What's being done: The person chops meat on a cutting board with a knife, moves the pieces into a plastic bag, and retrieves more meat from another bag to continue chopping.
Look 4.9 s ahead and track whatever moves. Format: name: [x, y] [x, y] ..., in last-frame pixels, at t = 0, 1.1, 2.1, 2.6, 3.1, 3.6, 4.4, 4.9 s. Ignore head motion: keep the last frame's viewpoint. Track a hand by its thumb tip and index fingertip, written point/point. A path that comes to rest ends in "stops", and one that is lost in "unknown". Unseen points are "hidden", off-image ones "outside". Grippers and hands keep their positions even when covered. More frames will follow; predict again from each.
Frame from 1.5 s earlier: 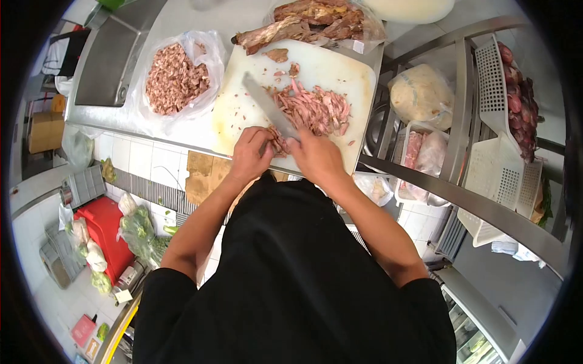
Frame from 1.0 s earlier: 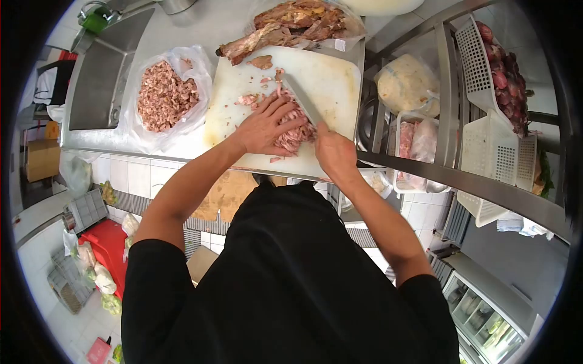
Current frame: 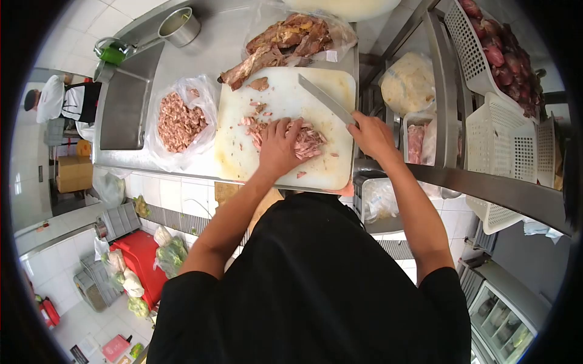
steel cleaver with brown handle: [330, 101] [330, 101] [329, 101] [329, 100] [331, 100] [331, 102] [348, 142] [334, 144]
left hand: [315, 154]/[304, 119] [304, 170]/[305, 123] [327, 143]/[314, 108] [316, 153]/[306, 121] [287, 140]/[267, 114] [313, 149]/[294, 115] [323, 147]/[305, 116] [311, 131]/[308, 120]
right hand: [353, 123]/[356, 119] [351, 125]/[353, 121] [353, 128]/[354, 124] [354, 127]/[353, 122] [353, 127]/[353, 123] [351, 127]/[354, 122] [356, 172]/[361, 164] [351, 171]/[358, 167]

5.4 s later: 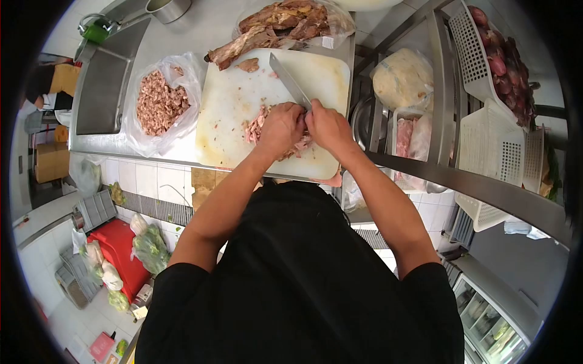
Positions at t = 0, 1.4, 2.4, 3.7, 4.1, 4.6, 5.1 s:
steel cleaver with brown handle: [292, 85] [319, 69] [311, 132] [307, 138] [279, 97] [274, 97] [279, 117]
pile of chopped pink meat: [278, 129] [287, 124] [287, 127] [288, 126] [286, 125] [287, 124] [289, 120]
left hand: [301, 119]/[300, 113] [297, 118]/[294, 114] [287, 117]/[284, 111] [282, 120]/[280, 113] [283, 120]/[280, 115] [280, 121]/[278, 116] [275, 123]/[272, 117]
right hand: [310, 110]/[315, 106] [335, 104]/[342, 101] [331, 160]/[338, 159] [330, 169]/[336, 166] [297, 120]/[305, 117] [294, 126]/[301, 123] [299, 144]/[305, 141]

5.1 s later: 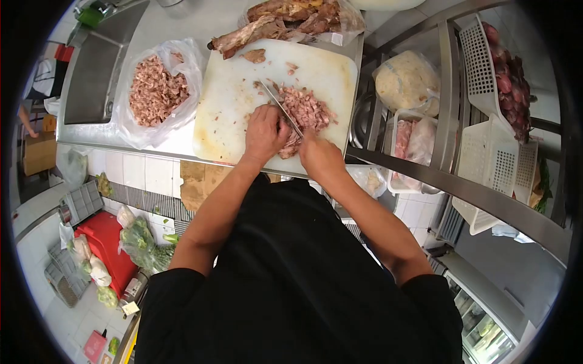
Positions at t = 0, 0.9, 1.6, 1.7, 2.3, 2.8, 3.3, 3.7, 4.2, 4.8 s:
steel cleaver with brown handle: [285, 113] [301, 137] [284, 127] [266, 107] [259, 100] [260, 110] [259, 117] [287, 148] [284, 150] [270, 145]
left hand: [281, 118]/[278, 112] [278, 127]/[275, 115] [274, 129]/[271, 120] [275, 130]/[272, 122] [272, 133]/[271, 123] [271, 136]/[269, 125] [268, 141]/[267, 132] [265, 143]/[263, 131] [262, 143]/[261, 136] [257, 146]/[255, 139]
right hand: [305, 142]/[310, 138] [324, 167]/[330, 163] [307, 159]/[313, 157] [293, 136]/[299, 135] [282, 123]/[288, 121] [284, 136]/[290, 132] [288, 143]/[292, 140] [311, 174]/[317, 171] [313, 178]/[317, 173] [299, 169]/[302, 164]

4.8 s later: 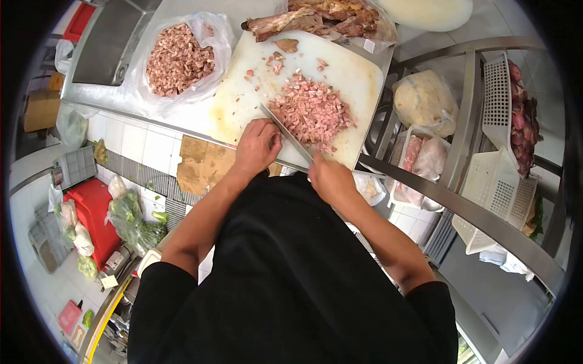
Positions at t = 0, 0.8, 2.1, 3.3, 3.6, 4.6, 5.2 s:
steel cleaver with brown handle: [289, 136] [257, 101] [373, 138] [287, 86] [193, 67] [384, 103] [320, 106]
pile of chopped pink meat: [310, 111] [312, 108] [320, 116] [280, 55] [180, 46] [306, 120] [310, 127]
left hand: [275, 136]/[275, 128] [268, 134]/[268, 127] [309, 125]/[287, 91] [292, 54]/[287, 30] [190, 38]/[184, 24] [264, 80]/[257, 59] [271, 75]/[266, 60]
right hand: [314, 165]/[318, 161] [282, 130]/[289, 125] [372, 161]/[371, 163] [282, 95]/[284, 101] [191, 70]/[196, 75] [381, 132]/[387, 131] [353, 128]/[349, 117]

